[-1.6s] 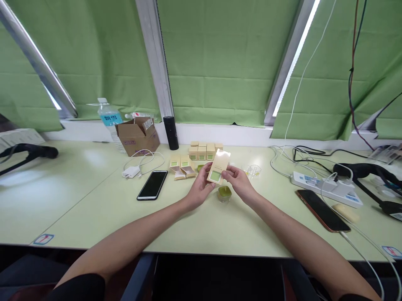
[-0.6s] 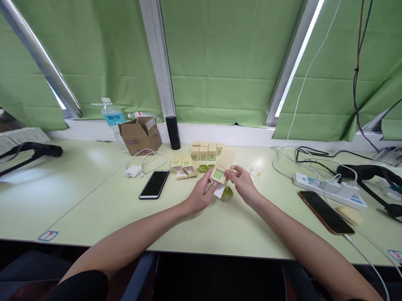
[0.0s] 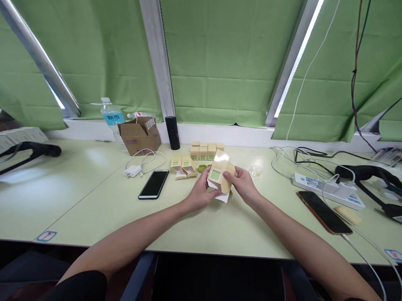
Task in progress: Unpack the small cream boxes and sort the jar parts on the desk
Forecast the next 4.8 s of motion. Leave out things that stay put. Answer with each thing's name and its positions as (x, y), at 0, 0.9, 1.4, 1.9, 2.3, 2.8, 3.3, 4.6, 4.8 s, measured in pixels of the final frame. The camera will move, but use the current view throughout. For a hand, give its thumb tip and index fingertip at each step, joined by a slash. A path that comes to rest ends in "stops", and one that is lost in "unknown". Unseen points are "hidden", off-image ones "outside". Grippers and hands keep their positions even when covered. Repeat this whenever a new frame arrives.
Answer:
small cream box with green label: (220, 176) (218, 179) (172, 182) (176, 190) (175, 185) stops
green jar lid: (226, 192) (226, 192) (226, 192) (226, 192) (226, 192) (225, 192) (226, 189) (230, 178) (232, 178)
clear jar body: (225, 199) (225, 199) (225, 199) (225, 199) (225, 199) (225, 198) (224, 194) (223, 190) (224, 190)
small gold lid stem: (226, 190) (226, 190) (226, 190) (226, 190) (226, 190) hidden hidden (232, 173) (234, 172)
left hand: (225, 191)/(218, 168) (219, 178)/(211, 177) (173, 181)/(166, 171) (174, 185)/(170, 175) (177, 169)/(173, 166) (226, 203)/(230, 178) (226, 198)/(224, 175) (225, 197)/(224, 178) (226, 195)/(223, 174)
right hand: (223, 172)/(222, 168) (218, 179)/(220, 172) (232, 170)/(233, 164) (230, 179)/(228, 172) (231, 181)/(228, 176) (225, 198)/(221, 188) (230, 191)/(224, 184) (232, 171)/(235, 176) (234, 171)/(236, 176)

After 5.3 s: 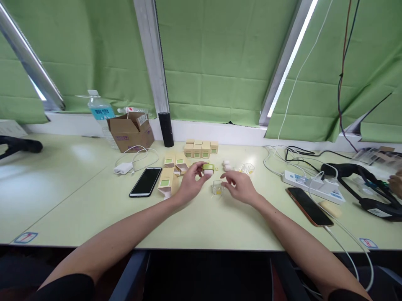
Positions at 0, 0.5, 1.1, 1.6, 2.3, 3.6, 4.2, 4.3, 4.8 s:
green jar lid: (208, 167) (207, 169) (208, 169) (208, 170) (208, 171) (206, 179) (211, 175) stops
clear jar body: (217, 188) (248, 170) (250, 172) (249, 171) (238, 170) (238, 166) stops
white inner jar cup: (208, 172) (207, 173) (208, 173) (208, 174) (209, 175) (211, 179) (215, 175) (215, 176) (222, 169)
left hand: (212, 174)/(207, 165) (211, 173)/(205, 167) (211, 175)/(206, 168) (211, 175)/(206, 168) (213, 177)/(208, 170) (207, 179)/(212, 182) (213, 183)/(212, 173) stops
right hand: (220, 184)/(220, 182) (251, 176)/(249, 178) (257, 177)/(253, 178) (254, 172)/(252, 171) (242, 174)/(239, 173) (211, 183)/(207, 179) (213, 179)/(213, 175) (213, 178)/(214, 174) (219, 171)/(222, 166)

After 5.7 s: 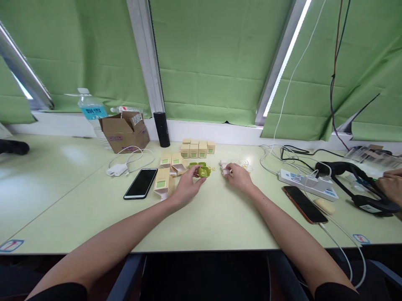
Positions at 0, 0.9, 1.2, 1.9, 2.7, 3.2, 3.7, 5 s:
green jar lid: (204, 171) (205, 172) (207, 172) (217, 178) (212, 182) stops
left hand: (204, 177)/(203, 167) (205, 177)/(204, 166) (207, 180)/(206, 168) (209, 178)/(208, 178) (208, 177)/(203, 189) (209, 178)/(204, 188) (205, 173)/(207, 177) (209, 177)/(214, 182)
right hand: (228, 175)/(226, 171) (223, 169)/(223, 170) (213, 183)/(210, 166) (218, 181)/(214, 172) (216, 184)/(209, 175) (215, 184)/(207, 175) (216, 181)/(210, 169) (213, 183)/(207, 172)

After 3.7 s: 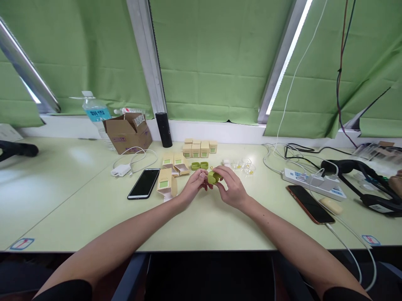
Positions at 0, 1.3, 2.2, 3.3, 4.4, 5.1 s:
green jar lid: (213, 177) (213, 180) (209, 183) (202, 175) (197, 177) (196, 174)
small gold lid stem: (208, 174) hidden (210, 180) (217, 163) stops
left hand: (207, 173)/(209, 176) (211, 177)/(216, 181) (213, 186)/(215, 177) (203, 180)/(202, 180) (193, 179)/(190, 183) (190, 174)/(191, 180)
right hand: (218, 181)/(212, 169) (216, 183)/(210, 172) (212, 186)/(209, 186) (220, 161)/(218, 163) (208, 199)/(209, 203) (209, 199)/(209, 202)

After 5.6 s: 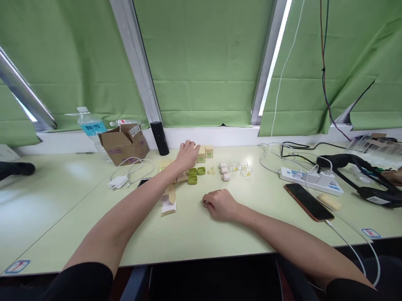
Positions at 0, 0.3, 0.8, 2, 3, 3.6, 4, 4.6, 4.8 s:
small cream box with green label: (201, 156) (202, 156) (203, 152) (207, 188) (208, 188) (207, 187) (206, 187) (208, 190) (206, 186)
left hand: (192, 158)/(199, 151) (198, 159)/(201, 154) (201, 157)/(204, 148) (206, 196)/(205, 186) (207, 196)/(207, 185) (206, 195)/(209, 179) (206, 195)/(209, 179) (203, 196)/(213, 184) (203, 194)/(209, 180)
right hand: (207, 205)/(207, 207) (207, 205)/(206, 206) (208, 202)/(207, 204) (211, 189)/(210, 178) (223, 183)/(218, 170) (222, 187)/(210, 187) (213, 186)/(219, 195) (213, 190)/(212, 192) (213, 183)/(215, 186)

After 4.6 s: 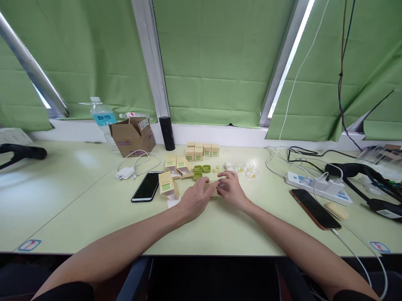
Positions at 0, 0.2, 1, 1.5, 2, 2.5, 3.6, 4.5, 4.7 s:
small cream box with green label: (213, 188) (211, 184) (203, 173) (204, 172) (205, 171) (205, 170) (216, 172) (215, 174) (214, 177)
left hand: (207, 194)/(217, 183) (207, 192)/(214, 179) (199, 182)/(204, 167) (202, 180)/(204, 165) (205, 176)/(201, 162) (200, 169)/(199, 163) (213, 185)/(209, 169) (210, 185)/(209, 172) (214, 189)/(209, 173)
right hand: (217, 189)/(216, 191) (218, 182)/(220, 185) (222, 174)/(227, 176) (221, 182)/(219, 182) (220, 183)/(218, 185) (218, 186)/(218, 187) (222, 176)/(218, 168) (221, 175)/(217, 170) (218, 178)/(216, 173)

